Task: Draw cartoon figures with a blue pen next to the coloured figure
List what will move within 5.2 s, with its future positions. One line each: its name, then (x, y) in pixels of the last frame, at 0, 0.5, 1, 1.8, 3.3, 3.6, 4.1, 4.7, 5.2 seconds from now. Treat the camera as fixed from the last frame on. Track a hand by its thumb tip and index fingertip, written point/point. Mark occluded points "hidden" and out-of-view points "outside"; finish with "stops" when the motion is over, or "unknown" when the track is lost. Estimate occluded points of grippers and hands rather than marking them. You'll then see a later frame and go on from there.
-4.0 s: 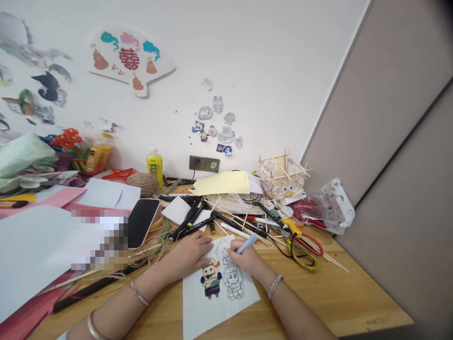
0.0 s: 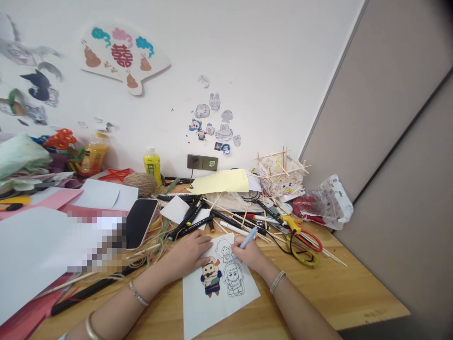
light blue pen: (248, 238) (247, 237) (246, 238) (261, 233) (253, 238) (248, 247) (250, 235) (246, 239) (246, 238)
right hand: (233, 249)/(239, 252) (233, 248)/(240, 251) (232, 249)/(238, 252) (243, 223)/(244, 233) (230, 236)/(238, 244) (230, 238)/(230, 237) (230, 241)/(239, 248) (230, 244)/(237, 251) (231, 245)/(238, 251)

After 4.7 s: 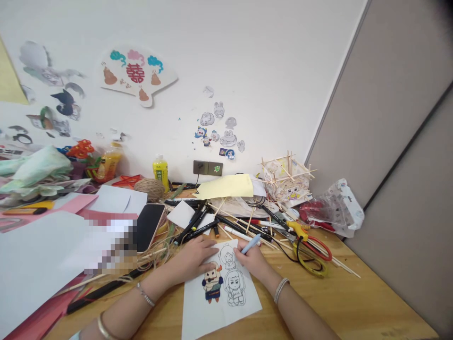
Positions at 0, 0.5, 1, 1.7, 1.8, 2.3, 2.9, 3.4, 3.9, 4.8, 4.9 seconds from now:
light blue pen: (251, 245) (251, 244) (250, 244) (251, 244) (251, 245) (250, 243) (250, 243) (250, 243) (268, 237) (249, 249) (249, 247)
right hand: (235, 250)/(242, 257) (236, 250)/(243, 257) (236, 251)/(243, 257) (235, 251)/(242, 257) (236, 250)/(243, 257) (236, 252)/(244, 257) (237, 251)/(244, 257) (236, 251)/(244, 257) (249, 231)/(250, 239) (228, 249)/(230, 258) (228, 247)/(232, 257)

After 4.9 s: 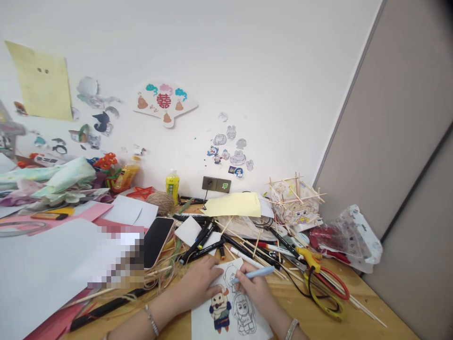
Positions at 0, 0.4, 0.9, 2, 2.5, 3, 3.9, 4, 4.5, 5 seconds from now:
light blue pen: (258, 273) (257, 273) (257, 272) (253, 274) (253, 274) (253, 274) (269, 266) (275, 264) (277, 261) (270, 262)
left hand: (221, 289)/(219, 283) (221, 289)/(220, 282) (213, 276)/(216, 271) (214, 277)/(215, 272) (215, 276)/(216, 271) (214, 276)/(216, 271) (214, 276)/(216, 272) (213, 275)/(217, 270) (215, 280)/(217, 276) (216, 281)/(225, 270)
right hand: (236, 270)/(239, 283) (235, 272)/(240, 283) (235, 272)/(241, 284) (234, 276)/(239, 287) (234, 276)/(239, 287) (235, 276)/(240, 287) (250, 258)/(251, 271) (257, 252)/(257, 265) (262, 248)/(258, 256) (254, 251)/(251, 256)

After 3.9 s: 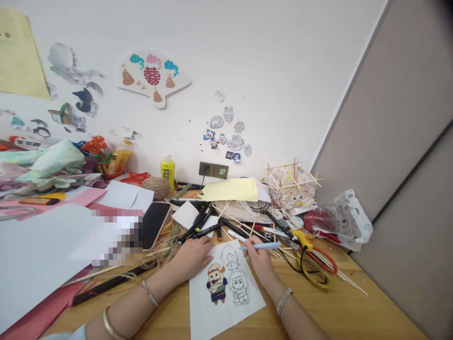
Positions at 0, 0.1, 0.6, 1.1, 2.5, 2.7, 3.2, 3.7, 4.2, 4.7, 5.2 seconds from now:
light blue pen: (263, 246) (270, 244) (272, 241) (265, 243) (258, 246) (255, 251) (252, 248) (247, 254) stops
white sheet with cartoon figures: (223, 287) (223, 287) (224, 283) (221, 290) (223, 297) (222, 297) (223, 302) stops
left hand: (211, 256)/(213, 252) (210, 255)/(213, 250) (212, 259)/(214, 256) (212, 260)/(221, 251) (221, 279)/(230, 255) stops
right hand: (246, 240)/(247, 251) (253, 234)/(253, 245) (257, 230)/(254, 238) (250, 233)/(246, 238) (240, 242)/(240, 249) (237, 245)/(236, 245) (234, 247)/(235, 258) (229, 256)/(230, 264) (229, 256)/(230, 266) stops

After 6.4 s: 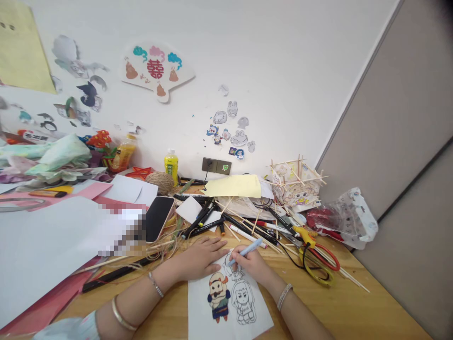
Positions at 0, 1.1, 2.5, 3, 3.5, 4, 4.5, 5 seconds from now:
light blue pen: (249, 249) (263, 244) (255, 245) (254, 244) (254, 245) (255, 242) stops
left hand: (221, 269)/(231, 250) (222, 268)/(234, 256) stops
right hand: (231, 252)/(231, 263) (245, 235)/(243, 238) (237, 245)/(241, 255) (239, 244)/(243, 253) (241, 245)/(246, 253) (242, 247)/(247, 253) stops

